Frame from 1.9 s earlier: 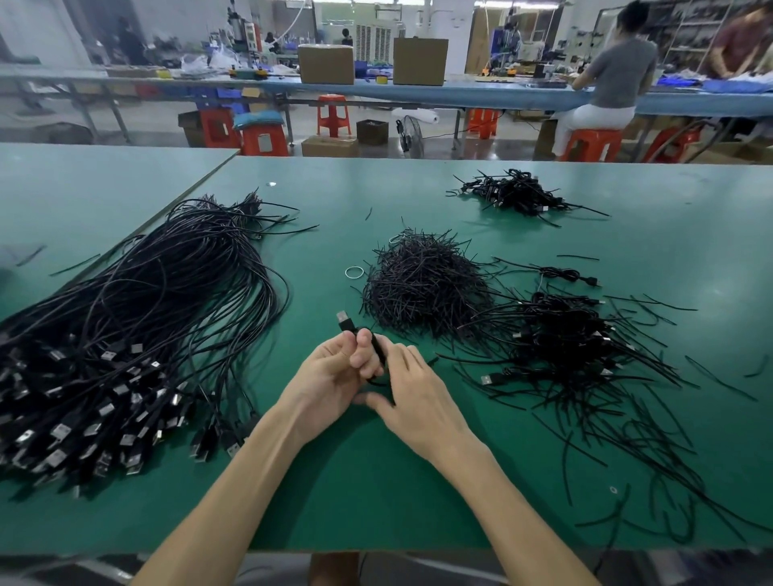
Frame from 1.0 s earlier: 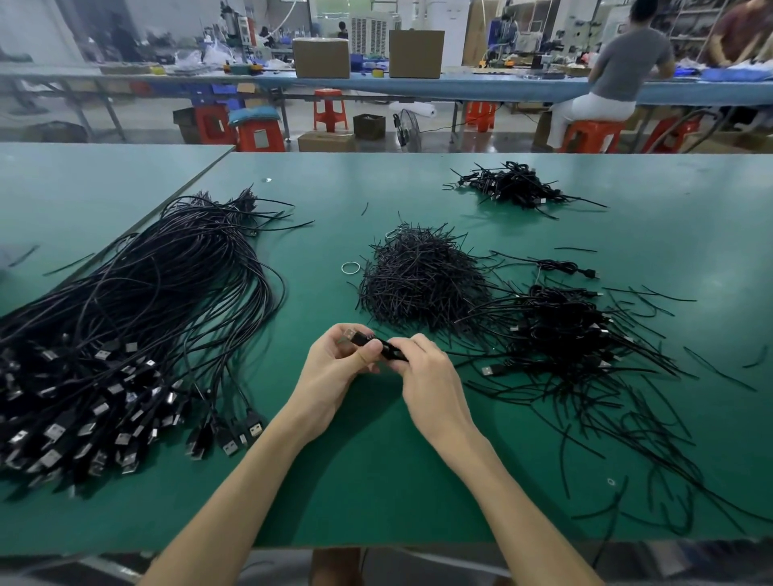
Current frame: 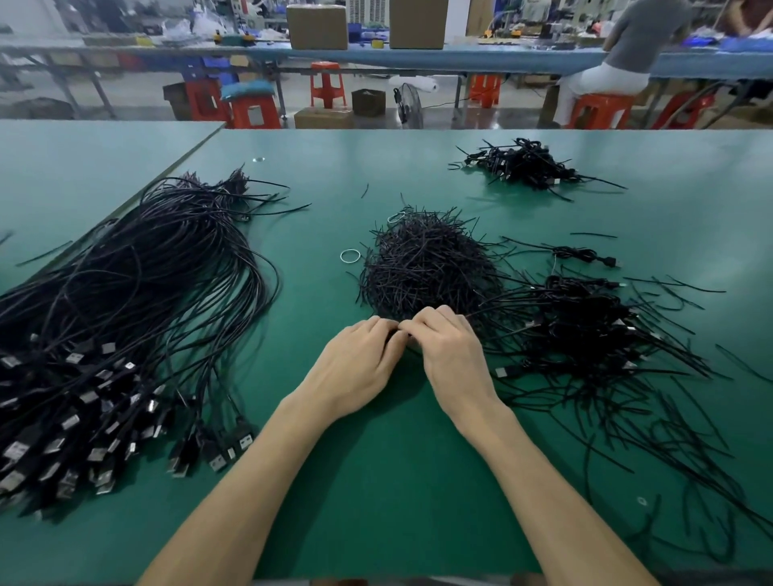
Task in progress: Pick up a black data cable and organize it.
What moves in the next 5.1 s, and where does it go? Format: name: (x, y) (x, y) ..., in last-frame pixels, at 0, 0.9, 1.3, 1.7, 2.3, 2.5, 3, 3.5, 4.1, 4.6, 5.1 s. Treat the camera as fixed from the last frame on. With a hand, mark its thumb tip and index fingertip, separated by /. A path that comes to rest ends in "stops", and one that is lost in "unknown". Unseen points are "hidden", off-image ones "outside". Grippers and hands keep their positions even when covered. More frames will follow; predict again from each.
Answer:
black USB data cable: (397, 330) (363, 291) (360, 285) (376, 306) (385, 318) (385, 320) (378, 309) (382, 312) (378, 323) (378, 322) (384, 324)
black twist tie: hidden hidden (424, 280) (383, 320) hidden hidden hidden hidden (387, 319) (388, 315) hidden
left hand: (403, 330)/(401, 334) (353, 293)/(360, 321) (348, 291)/(356, 319) (372, 303)/(370, 333) (376, 308)/(362, 341) (378, 310)/(376, 337) (364, 297)/(360, 335) (368, 299)/(365, 336) (369, 300)/(373, 324) (377, 319)/(381, 297) (368, 320)/(375, 312)
right hand: (412, 338)/(405, 328) (416, 295)/(427, 300) (432, 286)/(434, 300) (387, 318)/(391, 324) (367, 334)/(379, 282) (366, 337)/(369, 309) (386, 328)/(378, 322) (382, 328)/(383, 330) (394, 320)/(393, 321) (394, 319)/(391, 317) (378, 327)/(372, 328)

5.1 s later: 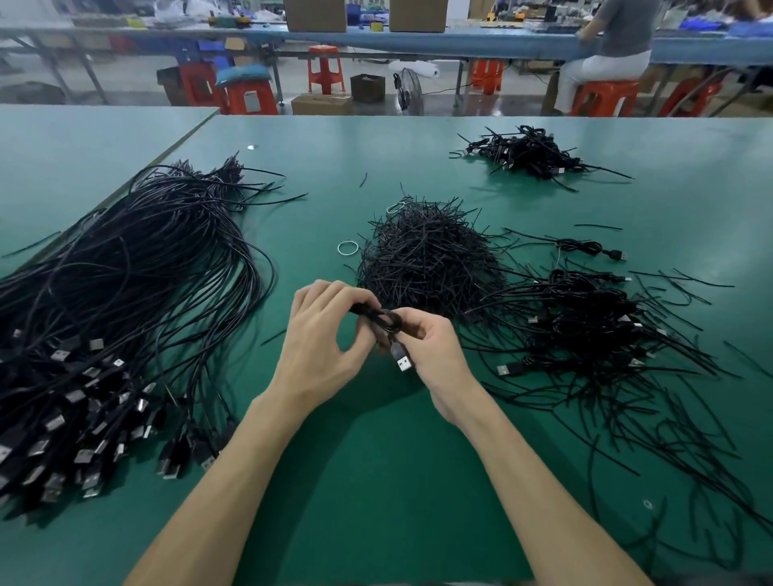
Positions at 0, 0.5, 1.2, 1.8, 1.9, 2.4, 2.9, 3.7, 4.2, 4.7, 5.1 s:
black USB data cable: (383, 320) (389, 308) (372, 319) (381, 319) (380, 318) (386, 310) (395, 309) (471, 234) (569, 293) hidden hidden
left hand: (366, 317)/(373, 308) (376, 305)/(393, 283) (368, 297)/(363, 306) (371, 320)/(390, 294) (363, 320)/(391, 294) (381, 318)/(390, 302) (379, 315)/(388, 297) (445, 249)/(459, 222) (553, 312)/(551, 292) (313, 286)/(320, 269) (226, 314)/(218, 313)
right hand: (377, 324)/(370, 324) (388, 315)/(385, 324) (380, 330)/(377, 331) (390, 318)/(386, 323) (388, 321)/(383, 323) (384, 321)/(382, 323) (383, 324)/(383, 331) (392, 326)/(389, 320) unknown

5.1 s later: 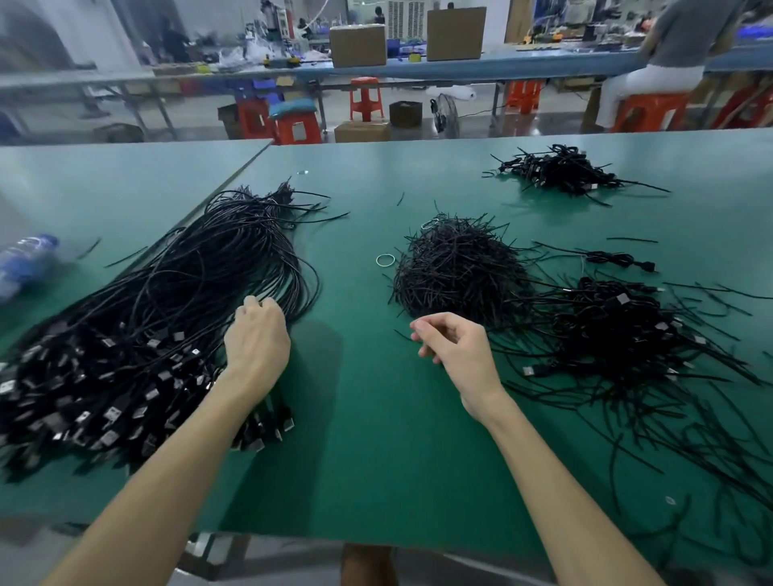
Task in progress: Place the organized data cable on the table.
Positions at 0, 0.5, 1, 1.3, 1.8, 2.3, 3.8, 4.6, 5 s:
black USB data cable: (275, 290) (322, 290) (383, 327) (388, 326) (377, 307) (368, 328) (387, 338) (393, 332) (379, 348)
left hand: (273, 320)/(266, 319) (349, 312)/(341, 315) (413, 321)/(412, 315) (373, 286)/(391, 261) (336, 267)/(351, 279) (309, 259)/(322, 271) (356, 270)/(381, 275) (372, 310)/(381, 309) (369, 285)/(366, 330)
right hand: (419, 324)/(414, 328) (409, 334)/(410, 306) (436, 323)/(418, 319) (433, 304)/(419, 344) (405, 326)/(431, 374) (393, 332)/(418, 376) (393, 363)/(384, 373) (402, 329)/(403, 367) (397, 332)/(416, 382)

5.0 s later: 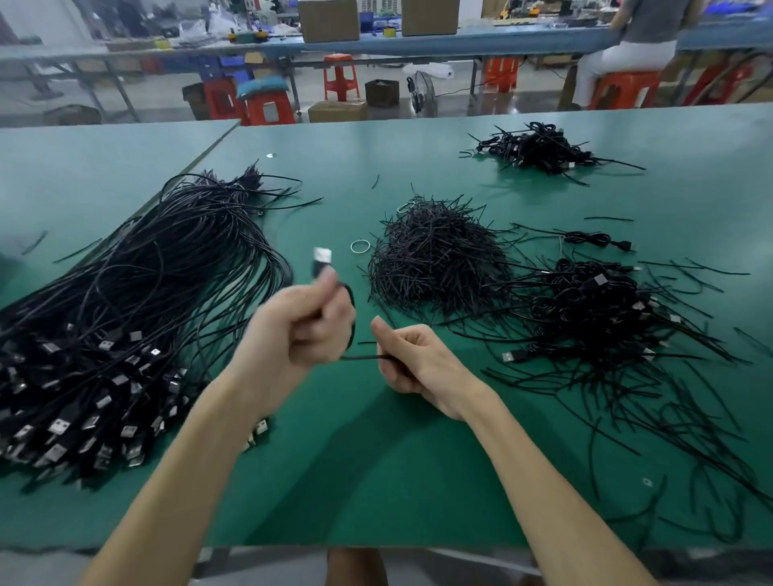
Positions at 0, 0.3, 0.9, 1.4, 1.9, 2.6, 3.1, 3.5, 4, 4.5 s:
black USB data cable: (351, 338) (364, 349) (360, 339) (319, 306) (317, 297) (373, 298) (370, 310) (369, 309) (372, 324) (388, 326)
left hand: (337, 272)/(334, 321) (370, 363)/(352, 383) (376, 320)/(393, 323) (301, 269)/(324, 263) (275, 262)/(287, 286) (364, 263)/(394, 279) (379, 298)/(405, 295) (377, 311)/(400, 317) (364, 328)/(351, 319) (375, 326)/(360, 349)
right hand: (371, 321)/(392, 371) (367, 322)/(394, 368) (374, 314)/(383, 376) (362, 334)/(365, 373) (365, 330)/(353, 338) (390, 310)/(368, 278) (368, 331)/(369, 322) (367, 331)/(367, 311) (378, 343)/(368, 313) (395, 328)/(381, 319)

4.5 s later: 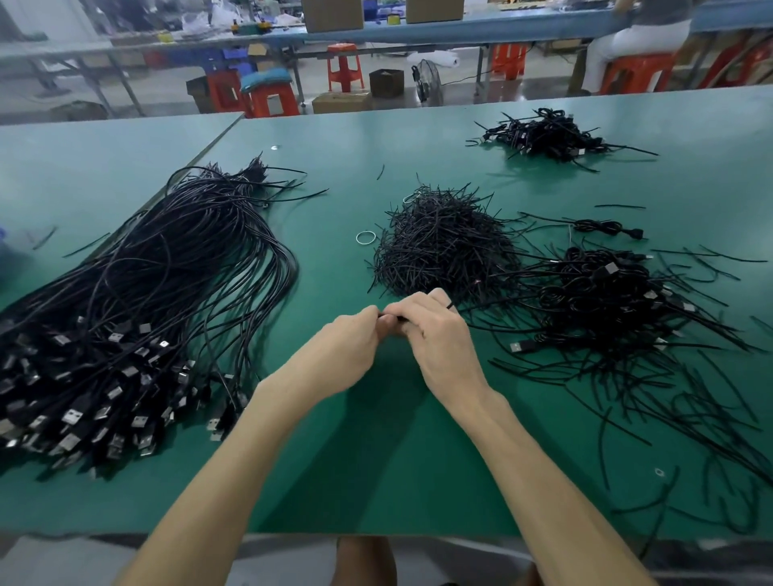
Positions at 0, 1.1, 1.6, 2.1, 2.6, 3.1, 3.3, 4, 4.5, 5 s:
black USB data cable: (394, 317) (370, 269) (367, 269) (365, 269) (369, 271) (372, 272) (378, 275) (389, 283) (387, 283) (403, 296)
black twist tie: hidden hidden hidden hidden hidden (444, 280) (415, 284) (392, 296) (386, 302) hidden
left hand: (381, 317)/(366, 340) (364, 278)/(373, 310) (361, 278)/(371, 310) (360, 278)/(370, 310) (363, 279)/(370, 310) (364, 281)/(373, 313) (370, 284)/(378, 314) (379, 289)/(385, 315) (375, 279)/(380, 316) (389, 296)/(384, 326)
right hand: (401, 318)/(387, 310) (428, 294)/(438, 285) (419, 308)/(420, 278) (435, 309)/(425, 278) (438, 299)/(428, 283) (453, 285)/(450, 274) (426, 292)/(421, 284) (405, 296)/(399, 301) (396, 302)/(394, 309) (383, 306)/(385, 274)

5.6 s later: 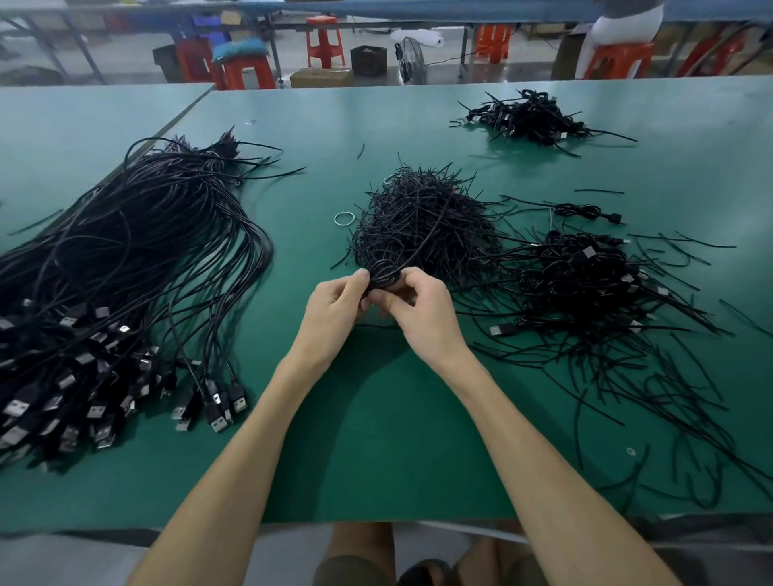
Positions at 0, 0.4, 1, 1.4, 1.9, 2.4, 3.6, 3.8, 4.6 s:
black USB data cable: (380, 275) (376, 273) (358, 278) (355, 271) (361, 272) (369, 277) (380, 271) (378, 276) (363, 298)
black twist tie: hidden hidden (363, 292) (358, 289) (362, 288) (372, 292) (385, 281) (387, 279) hidden
left hand: (363, 268)/(360, 310) (360, 267)/(359, 306) (352, 269)/(348, 304) (343, 268)/(347, 297) (347, 273)/(342, 301) (352, 274)/(348, 306) (366, 265)/(360, 307) (365, 270)/(374, 272) (347, 304)/(378, 278)
right hand: (373, 293)/(376, 293) (378, 293)/(375, 289) (376, 294)/(374, 298) (359, 302)/(361, 287) (364, 291)/(362, 286) (367, 295)/(368, 293) (382, 286)/(388, 295) (391, 285)/(397, 292) (366, 303)/(366, 307)

